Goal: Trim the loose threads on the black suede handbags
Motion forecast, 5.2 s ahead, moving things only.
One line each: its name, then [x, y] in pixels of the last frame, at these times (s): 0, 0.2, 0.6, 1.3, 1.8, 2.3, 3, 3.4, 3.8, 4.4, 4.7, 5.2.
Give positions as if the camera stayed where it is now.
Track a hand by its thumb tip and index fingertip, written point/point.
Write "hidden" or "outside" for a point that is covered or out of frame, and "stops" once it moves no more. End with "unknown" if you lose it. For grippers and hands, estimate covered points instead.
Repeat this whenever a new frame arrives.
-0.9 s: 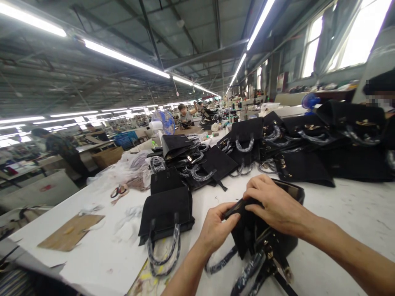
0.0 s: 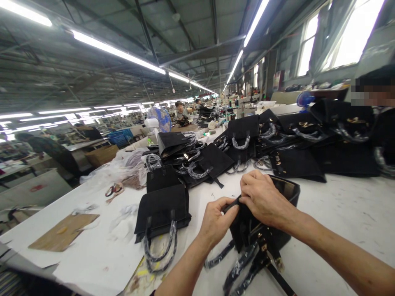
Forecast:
black suede handbag: [262, 230] [262, 225] [261, 225] [261, 224] [262, 223] [262, 223] [260, 224] [261, 225] [262, 224] [258, 212] [265, 219] [263, 212]
left hand: [239, 206]/[242, 205] [234, 200]/[237, 204] [231, 201]/[235, 203] [233, 203]/[236, 205] [238, 198]/[238, 203] [257, 189]/[255, 192] [260, 189]/[258, 192] [262, 189]/[267, 188] [263, 185]/[263, 190] [232, 178]/[230, 178] [254, 197]/[263, 191] [257, 183]/[254, 182]
right hand: [241, 197]/[245, 202] [249, 195]/[253, 200] [260, 189]/[267, 197] [259, 185]/[268, 194] [267, 186]/[273, 193] [272, 182]/[278, 188] [274, 186]/[275, 191] [274, 185]/[276, 189] [275, 183]/[273, 183] [285, 225]/[293, 197] [289, 217]/[293, 198] [285, 198]/[282, 191]

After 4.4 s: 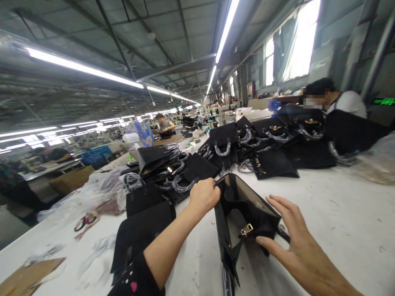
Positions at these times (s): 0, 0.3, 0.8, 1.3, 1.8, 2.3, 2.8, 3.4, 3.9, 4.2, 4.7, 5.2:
black suede handbag: [242, 220] [248, 227] [246, 220] stops
left hand: [214, 189]/[213, 189] [235, 206]/[243, 198] [238, 190]/[236, 189] [236, 179]/[234, 181] [236, 176]/[231, 179] [236, 176]/[230, 179] [235, 175]/[230, 179] [235, 175]/[229, 177] [234, 177]/[227, 180] [224, 177]/[224, 180] stops
right hand: [264, 231]/[267, 200] [268, 221]/[270, 200] [263, 202]/[260, 195] [265, 190]/[264, 185] [265, 186]/[264, 185] [263, 183]/[264, 184] [255, 180]/[255, 181] [248, 177]/[251, 180] [243, 176]/[244, 179] [243, 177]/[244, 179] [243, 178]/[244, 180] [232, 176]/[232, 176]

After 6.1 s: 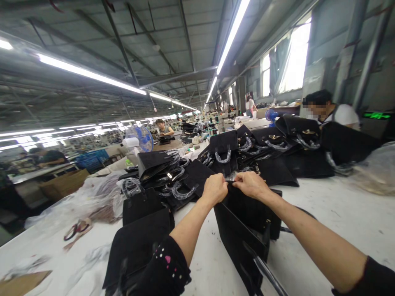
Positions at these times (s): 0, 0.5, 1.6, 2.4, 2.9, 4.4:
black suede handbag: [248, 230] [246, 215] [266, 236] [264, 234] [266, 236] [262, 238]
left hand: [226, 182]/[224, 184] [224, 188]/[221, 181] [228, 195]/[229, 193] [228, 192]/[226, 191] [228, 192]/[227, 192] [219, 182]/[221, 190]
right hand: [234, 183]/[236, 184] [232, 182]/[231, 183] [249, 191]/[250, 195] [236, 191]/[238, 193] [235, 192]/[238, 194] [228, 196]/[235, 195]

